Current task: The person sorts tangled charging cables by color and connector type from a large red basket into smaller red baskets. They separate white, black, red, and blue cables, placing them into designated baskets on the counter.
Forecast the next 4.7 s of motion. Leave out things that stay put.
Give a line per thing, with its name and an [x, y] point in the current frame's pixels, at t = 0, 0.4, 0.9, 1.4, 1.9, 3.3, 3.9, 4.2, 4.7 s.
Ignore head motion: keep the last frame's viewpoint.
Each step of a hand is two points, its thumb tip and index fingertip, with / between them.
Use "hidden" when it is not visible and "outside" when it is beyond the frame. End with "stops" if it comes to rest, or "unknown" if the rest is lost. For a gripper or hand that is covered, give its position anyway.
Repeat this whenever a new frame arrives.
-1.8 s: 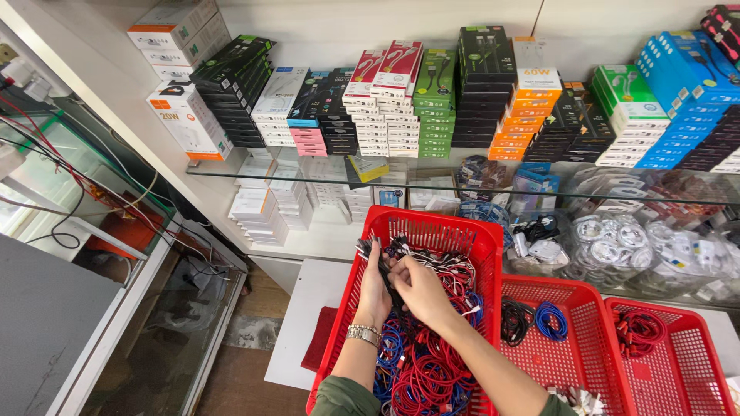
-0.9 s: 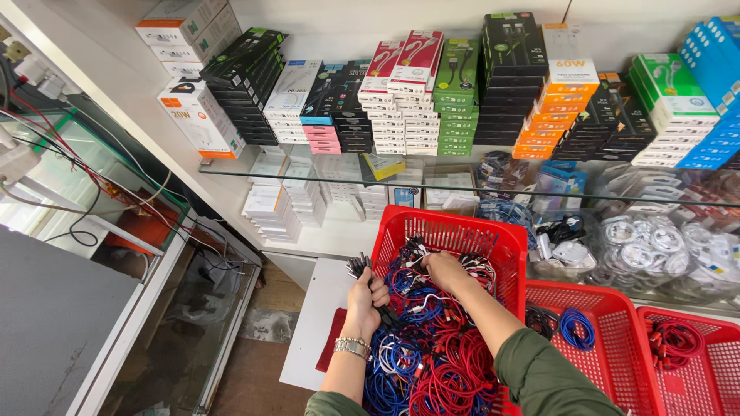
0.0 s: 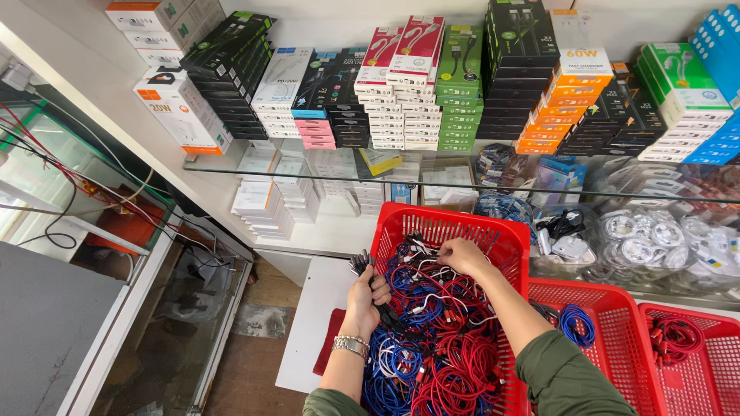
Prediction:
bundle of short black cables: [375, 290] [374, 293] [376, 295] [380, 298] [425, 306] [454, 332] [473, 367] [503, 375] [597, 370]
left hand: [368, 265]/[375, 274] [367, 265]/[374, 275] [369, 267]/[375, 277] [374, 269]/[380, 278] [441, 289]/[438, 302] [444, 298]/[453, 304] [449, 317]/[466, 332] [486, 326]/[500, 346] [569, 313]/[590, 334]
right hand: [438, 261]/[442, 257] [450, 250]/[448, 243] [422, 294]/[422, 289] [431, 292]/[432, 274] [431, 254]/[412, 253] [474, 341]/[453, 337] [509, 385]/[481, 382] [551, 406]/[527, 394] outside/[615, 404]

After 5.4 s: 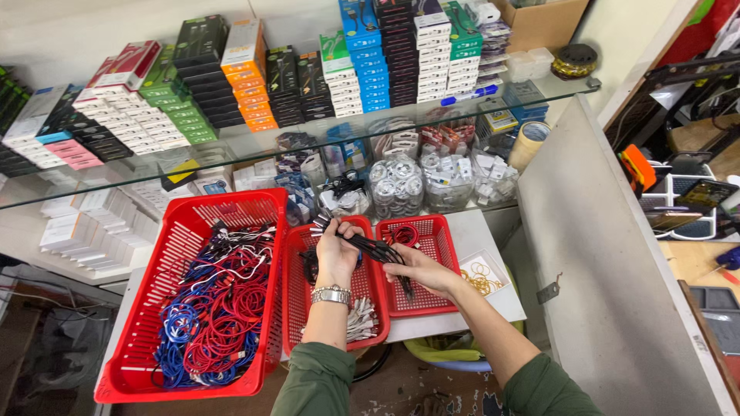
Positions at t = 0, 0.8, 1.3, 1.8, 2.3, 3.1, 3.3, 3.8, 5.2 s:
bundle of short black cables: [368, 246] [429, 251] [434, 254] [429, 260] [385, 258] [294, 268] [283, 261] [275, 258] [310, 304]
yellow rubber band: hidden hidden hidden [472, 231] [398, 218] [307, 239] [293, 229] [302, 231] hidden
left hand: [332, 218]/[337, 221] [431, 225]/[429, 235] [436, 228]/[435, 238] [437, 231]/[431, 243] [389, 227]/[391, 235] [315, 246]/[317, 251] [286, 237]/[290, 239] [276, 241]/[281, 240] [297, 287]/[273, 274]
right hand: [386, 264]/[381, 257] [481, 281]/[481, 275] [484, 279]/[481, 273] [465, 238]/[469, 237] [416, 210]/[408, 215] [301, 241]/[301, 229] [298, 236]/[311, 229] [337, 216]/[317, 210] [334, 322]/[324, 301]

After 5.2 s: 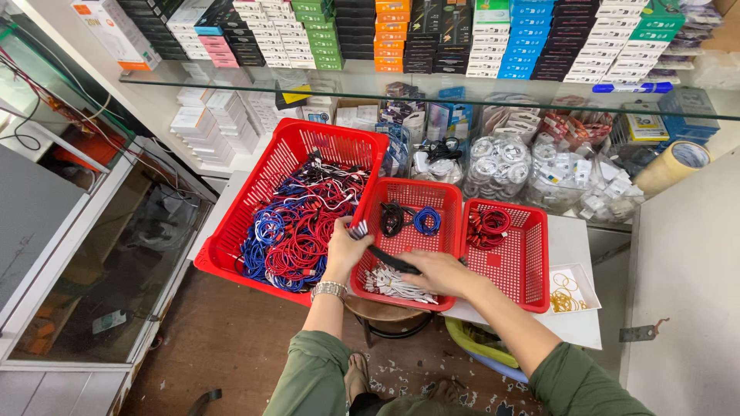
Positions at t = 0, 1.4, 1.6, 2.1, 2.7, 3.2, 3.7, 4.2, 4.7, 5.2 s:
bundle of short black cables: [385, 258] [400, 298] [406, 256] stops
bunch of short white cables: hidden hidden hidden hidden [329, 176] [329, 176] [322, 175] [315, 149] [298, 155] [290, 175]
left hand: [373, 237]/[353, 217] [378, 267]/[375, 266] [385, 238]/[380, 240] [347, 199]/[348, 201] [303, 175]/[310, 167] [301, 180]/[309, 181] [295, 180]/[304, 181] [294, 170]/[305, 169] [280, 154]/[294, 149] [260, 143]/[272, 145]
right hand: [402, 282]/[396, 259] [437, 285]/[426, 284] [417, 255]/[413, 248] [360, 208]/[358, 204] [340, 174]/[342, 172] [334, 181]/[342, 177] [323, 178]/[330, 172] [315, 142]/[318, 145] [309, 146]/[303, 141] [319, 172]/[314, 169]

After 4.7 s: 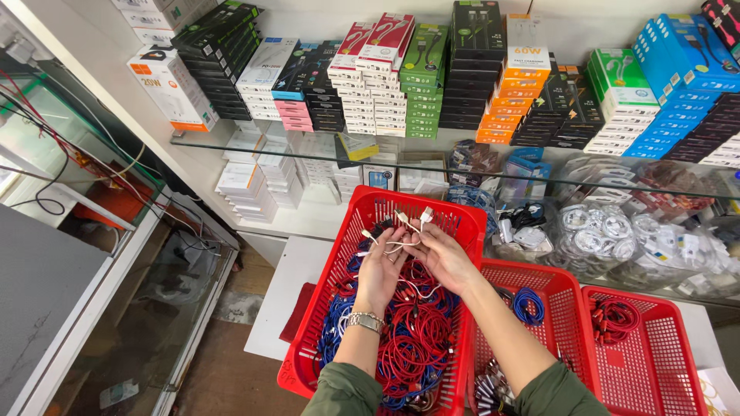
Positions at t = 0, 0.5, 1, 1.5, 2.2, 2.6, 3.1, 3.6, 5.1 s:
bunch of short white cables: [400, 237] [394, 263] [353, 277] [355, 275] [375, 266] [383, 270] [383, 281] [371, 291] [383, 268]
left hand: [381, 237]/[394, 229] [364, 228]/[379, 231] [330, 229]/[339, 236] [354, 245]/[363, 248] [372, 237]/[377, 244] [368, 237]/[379, 245] [390, 256]/[394, 266] [383, 261]/[383, 272] [383, 242]/[397, 246]
right hand: [424, 233]/[414, 224] [433, 262]/[423, 256] [394, 276]/[392, 277] [400, 246]/[403, 245] [405, 204]/[406, 204] [382, 274]/[384, 270] [394, 243]/[385, 230] [372, 254]/[374, 253] [428, 238]/[434, 238]

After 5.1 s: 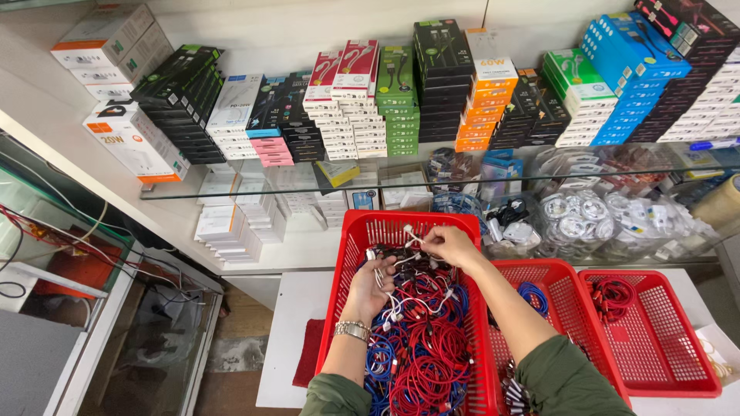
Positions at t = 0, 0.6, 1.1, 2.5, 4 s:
bunch of short white cables: [384, 287] [392, 296] [383, 301] [402, 282] [383, 295]
left hand: [380, 261]/[394, 261] [389, 265]/[402, 275] [377, 273]/[385, 279] [408, 276]/[409, 284] [370, 258]/[376, 262]
right hand: [423, 248]/[428, 247] [410, 262]/[411, 260] [417, 245]/[423, 246] [405, 254]/[396, 254] [425, 237]/[424, 226]

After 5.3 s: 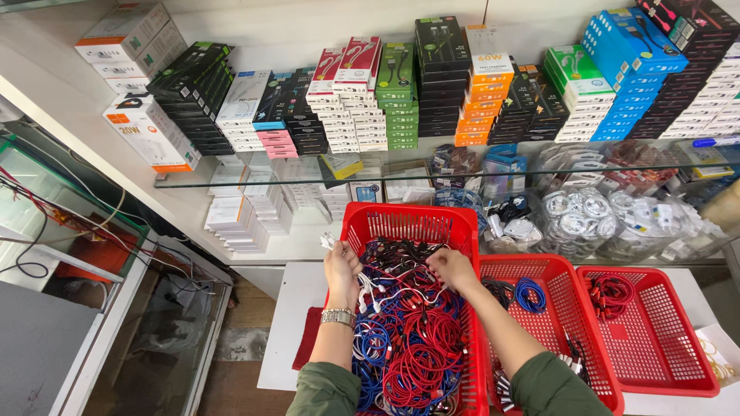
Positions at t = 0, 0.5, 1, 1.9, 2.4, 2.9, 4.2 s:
bunch of short white cables: [356, 274] [358, 287] [373, 279] [366, 275] [369, 264] [349, 270] [367, 280]
short dark cable: hidden [404, 259] [397, 220] [404, 229] [383, 260] [342, 261] hidden
left hand: [339, 242]/[347, 246] [344, 255]/[352, 259] [364, 252]/[372, 254] [355, 251]/[370, 249] [353, 243]/[365, 238] [327, 242]/[334, 245] [352, 247]/[364, 245]
right hand: [426, 259]/[428, 260] [411, 261]/[407, 256] [398, 217]/[397, 206] [417, 216]/[414, 218] [400, 258]/[398, 256] [421, 269]/[423, 265] [408, 224]/[410, 204]

